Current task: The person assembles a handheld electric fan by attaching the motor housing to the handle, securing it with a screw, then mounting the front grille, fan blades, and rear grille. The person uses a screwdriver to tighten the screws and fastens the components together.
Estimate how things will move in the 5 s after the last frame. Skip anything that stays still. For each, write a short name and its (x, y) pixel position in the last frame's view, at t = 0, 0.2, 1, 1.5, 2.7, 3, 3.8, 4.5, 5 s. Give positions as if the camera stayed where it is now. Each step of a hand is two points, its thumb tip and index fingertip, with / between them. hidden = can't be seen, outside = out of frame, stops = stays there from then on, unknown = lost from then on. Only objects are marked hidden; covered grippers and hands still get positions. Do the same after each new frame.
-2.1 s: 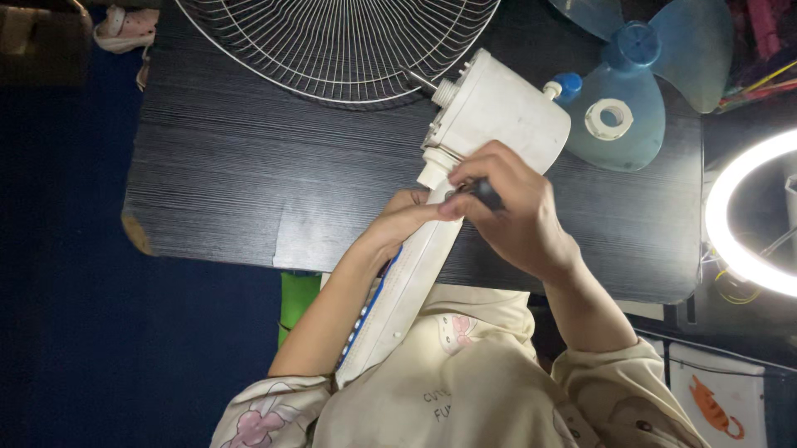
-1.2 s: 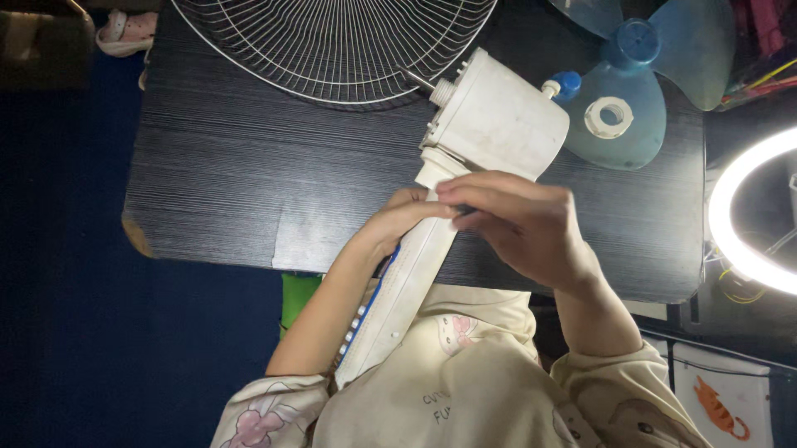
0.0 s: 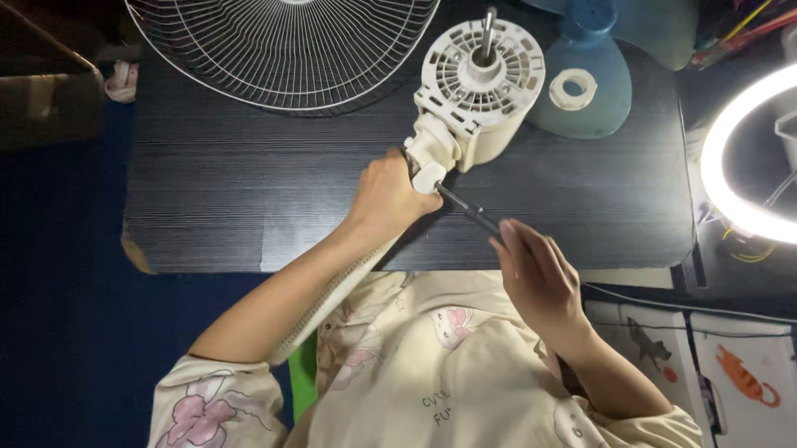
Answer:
white fan body with motor and blue control panel: (421, 184) (423, 184) (410, 189) (408, 193) stops
black-handled screwdriver: (479, 219) (479, 215) (472, 221) (473, 226) (467, 227) (472, 233) (468, 228) stops
left hand: (436, 199)/(411, 171) (430, 196)/(403, 167) (427, 210)/(399, 175) (423, 210)/(406, 172) stops
right hand: (493, 244)/(504, 226) (488, 233)/(494, 208) (471, 236)/(481, 213) (486, 223)/(471, 243) (462, 239)/(463, 223) (477, 221)/(454, 237) (469, 240)/(468, 221) (467, 253)/(476, 222) (473, 244)/(466, 237)

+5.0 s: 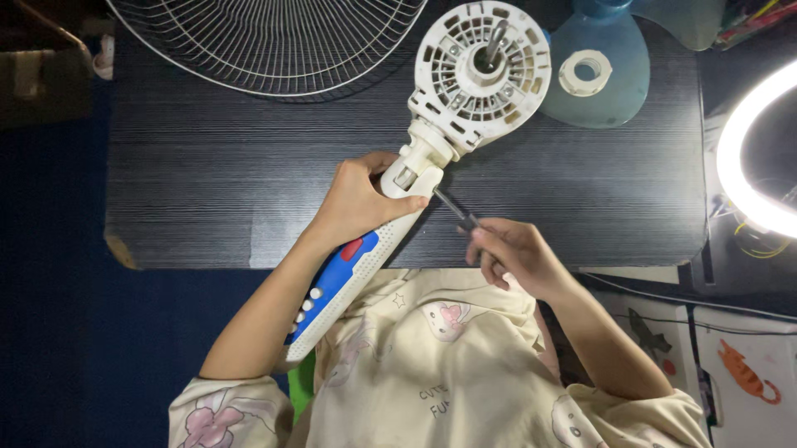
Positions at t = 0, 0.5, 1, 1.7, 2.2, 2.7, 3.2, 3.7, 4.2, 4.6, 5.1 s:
white fan body with motor and blue control panel: (406, 188) (407, 186) (406, 185) (406, 186) (407, 184) (412, 184) (411, 181) (396, 182) (381, 178) (366, 173) (358, 166)
black-handled screwdriver: (468, 221) (474, 216) (472, 221) (464, 218) (474, 212) (477, 214) (474, 219) (577, 178) (618, 168) (606, 159) (614, 165)
left hand: (422, 202)/(406, 166) (421, 202)/(406, 163) (421, 200)/(405, 161) (424, 203)/(406, 159) (424, 201)/(404, 159) (428, 197)/(408, 153) (433, 195)/(396, 135) (394, 212)/(410, 137) (355, 215)/(396, 145) (347, 211)/(379, 136) (358, 217)/(351, 104)
right hand: (476, 235)/(468, 227) (469, 233)/(480, 208) (470, 225)/(476, 221) (460, 228)/(472, 202) (469, 213)/(466, 203) (462, 213)/(461, 208) (466, 214)/(455, 203) (557, 180)/(568, 162) (593, 168)/(599, 143) (597, 165)/(604, 144) (586, 170)/(614, 142)

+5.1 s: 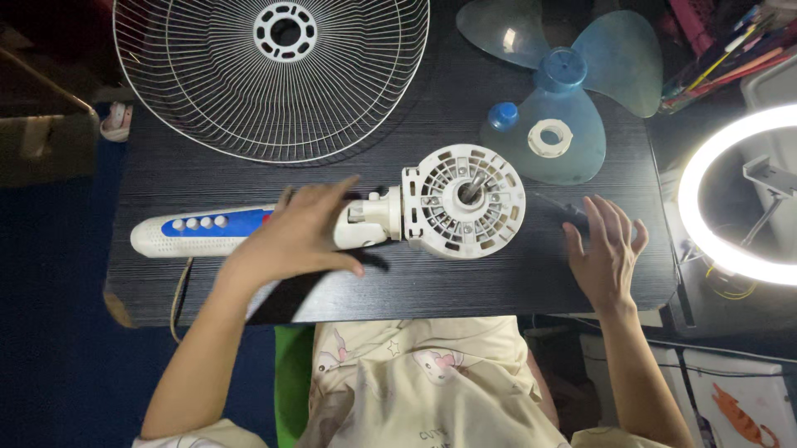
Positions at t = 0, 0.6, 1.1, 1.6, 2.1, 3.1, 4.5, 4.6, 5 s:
round white wire fan grille: (284, 34) (296, 28) (286, 23) (452, 48) (473, 123) (484, 192) (478, 200) stops
left hand: (358, 269)/(354, 171) (293, 146)/(310, 133) (291, 149)/(304, 129) (346, 245)/(351, 243) (350, 366)/(347, 347) (330, 367)/(332, 351) (464, 250)/(472, 158) (464, 251)/(474, 161) (470, 253)/(474, 163)
right hand: (567, 226)/(588, 201) (568, 223)/(593, 197) (577, 223)/(603, 194) outside/(764, 153) outside (701, 303)/(765, 216) (696, 285)/(717, 221) (702, 279)/(718, 220) (733, 256)/(725, 211)

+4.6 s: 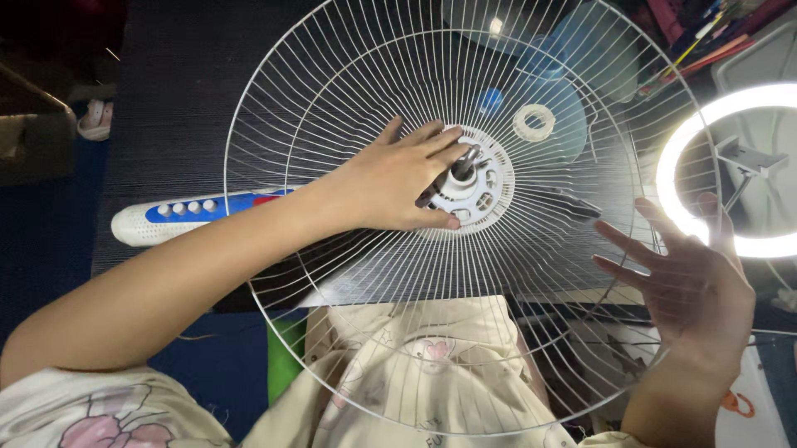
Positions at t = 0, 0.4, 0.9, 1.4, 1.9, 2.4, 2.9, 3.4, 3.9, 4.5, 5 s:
round white wire fan grille: (463, 179) (461, 178) (461, 178) (462, 178) (468, 177) (468, 181) (470, 184) (470, 182) (470, 181) (473, 180) (481, 183)
white plastic ring nut: (533, 122) (533, 122) (533, 122) (533, 122) (533, 122) (533, 122) (533, 122) (533, 122) (544, 116) (542, 125) (536, 151)
left hand: (451, 230)/(458, 141) (457, 231)/(459, 144) (456, 201)/(455, 150) (455, 204)/(456, 153) (459, 206)/(466, 153) (472, 197)/(469, 162) (464, 218)/(467, 155) (457, 221)/(469, 147) (457, 222)/(468, 147) (459, 216)/(469, 127) (467, 214)/(469, 56)
right hand: (685, 244)/(699, 188) (714, 220)/(706, 179) (726, 208)/(700, 182) (739, 191)/(713, 169) (719, 206)/(687, 190) (722, 237)/(687, 211) (709, 239)/(681, 227) (690, 203)/(678, 189) (529, 135)/(542, 118) outside (517, 193)/(541, 96)

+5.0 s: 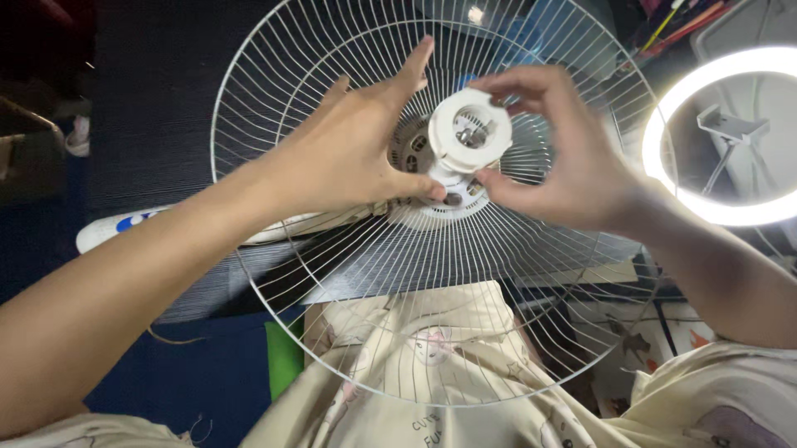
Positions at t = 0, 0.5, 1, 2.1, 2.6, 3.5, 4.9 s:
white plastic ring nut: (470, 129) (438, 146) (436, 158) (436, 161) stops
left hand: (435, 204)/(421, 46) (434, 194)/(441, 82) (423, 188)/(438, 88) (425, 195)/(441, 88) (398, 164)/(438, 81) (419, 202)/(441, 85) (415, 199)/(439, 90)
right hand: (480, 179)/(492, 80) (459, 187)/(466, 97) (452, 191)/(456, 110) (444, 207)/(451, 130) (458, 191)/(473, 158) (477, 126)/(466, 96) (481, 141)/(472, 117)

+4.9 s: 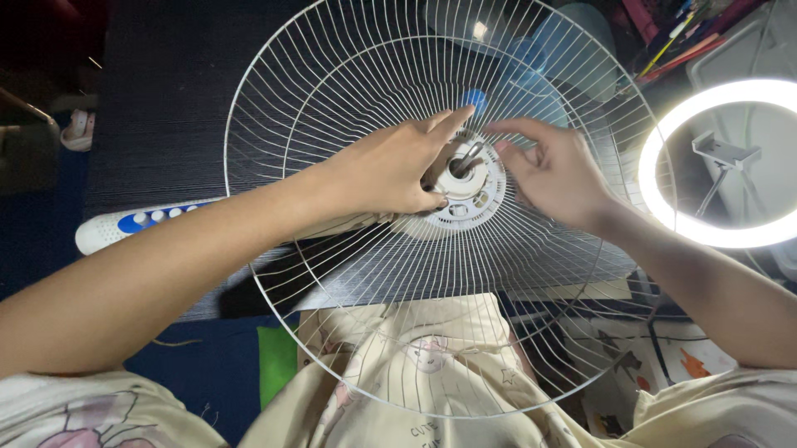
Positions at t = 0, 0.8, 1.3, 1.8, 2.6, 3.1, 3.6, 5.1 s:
translucent blue three-blade fan propeller: (530, 55) (530, 55) (530, 55) (530, 55) (530, 55) (530, 55) (530, 55) outside
left hand: (433, 204)/(464, 100) (431, 200)/(460, 100) (432, 202)/(460, 104) (434, 199)/(457, 105) (434, 190)/(458, 127) (425, 179)/(451, 140) (413, 172)/(440, 137) (419, 177)/(434, 140)
right hand: (501, 151)/(492, 128) (500, 150)/(490, 121) (502, 150)/(496, 117) (496, 174)/(490, 116) (485, 182)/(477, 132) (492, 180)/(484, 161) (561, 152)/(549, 110) (612, 15)/outside

